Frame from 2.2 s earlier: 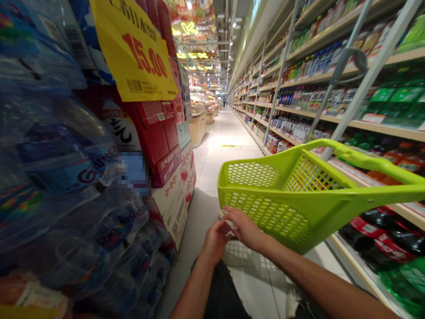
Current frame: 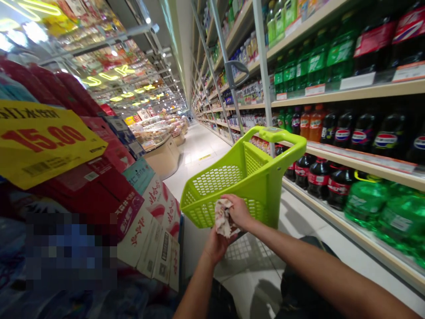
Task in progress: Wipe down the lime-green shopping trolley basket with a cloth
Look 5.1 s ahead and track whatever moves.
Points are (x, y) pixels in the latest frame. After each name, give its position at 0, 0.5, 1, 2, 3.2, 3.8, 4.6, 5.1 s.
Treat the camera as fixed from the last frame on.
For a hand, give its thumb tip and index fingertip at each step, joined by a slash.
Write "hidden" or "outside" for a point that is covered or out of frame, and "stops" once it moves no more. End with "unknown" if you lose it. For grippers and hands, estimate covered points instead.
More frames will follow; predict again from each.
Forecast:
crumpled white cloth: (224, 218) (223, 224) (228, 225) (233, 188) (268, 203) (276, 173) (244, 206) (225, 214)
left hand: (223, 219)/(226, 217) (232, 229)/(229, 224) (224, 221)/(227, 222) (218, 215)/(217, 211) (224, 214)/(219, 193) unknown
right hand: (229, 207)/(218, 199) (226, 222)/(224, 223) (227, 227)/(224, 215) (234, 207)/(226, 206) (269, 206)/(259, 205) (284, 185)/(272, 179) (244, 214)/(236, 213) (221, 223)/(215, 221)

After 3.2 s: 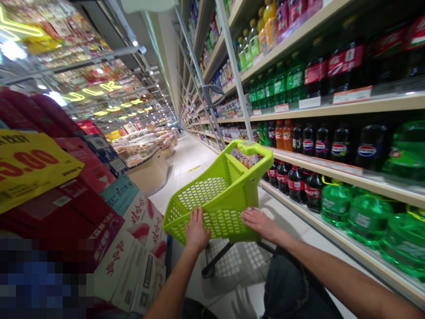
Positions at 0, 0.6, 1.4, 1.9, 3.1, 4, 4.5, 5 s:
crumpled white cloth: (247, 214) (249, 185) (225, 219) (208, 229) (176, 216) (242, 168) (253, 158) (243, 170)
right hand: (247, 217)/(238, 217) (257, 196)/(246, 191) (225, 227)/(218, 227) (204, 239)/(198, 238) (168, 232)/(164, 229) (243, 178)/(234, 175) (256, 171)/(245, 167) (244, 180)/(234, 177)

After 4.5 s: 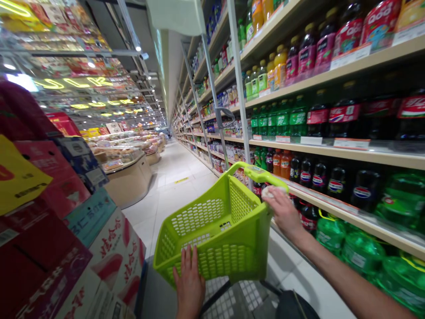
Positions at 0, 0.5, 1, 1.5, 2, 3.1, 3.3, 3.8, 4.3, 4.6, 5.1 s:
lime-green shopping trolley: (216, 232) (217, 232) (222, 235) (226, 223) (221, 219) (222, 213) (223, 215) (218, 215) (216, 216) stops
crumpled white cloth: (268, 193) (256, 205) (257, 207) (239, 212) (217, 232) (240, 247) (253, 240) (253, 235) (244, 238) (253, 232) (217, 259)
left hand: (192, 277)/(195, 247) (194, 275)/(197, 245) (206, 280)/(205, 248) (185, 288)/(186, 255) (202, 286)/(199, 253) (216, 267)/(215, 246) (219, 272)/(219, 247) (227, 277)/(222, 249) (223, 279)/(218, 251) (219, 278)/(217, 252) (206, 282)/(209, 253)
right hand: (272, 208)/(259, 201) (258, 217)/(246, 212) (256, 219)/(245, 213) (245, 220)/(234, 215) (229, 241)/(215, 233) (249, 253)/(238, 240) (256, 250)/(245, 238) (259, 247)/(246, 236) (252, 248)/(239, 239) (258, 244)/(245, 235) (232, 268)/(217, 267)

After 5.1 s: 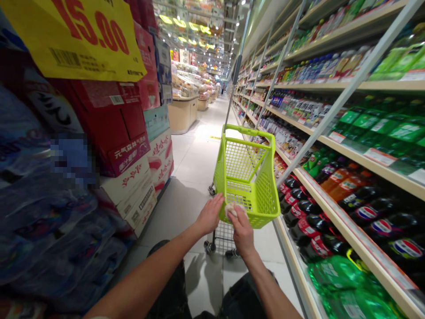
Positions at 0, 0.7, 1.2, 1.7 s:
crumpled white cloth: (232, 210) (253, 223) (266, 235) (278, 229)
left hand: (215, 216)/(226, 201) (230, 225)/(241, 209) (233, 226)/(245, 210) (227, 223)/(235, 205)
right hand: (240, 223)/(230, 214) (255, 238)/(246, 228) (272, 244)/(263, 232) (280, 243)/(274, 228)

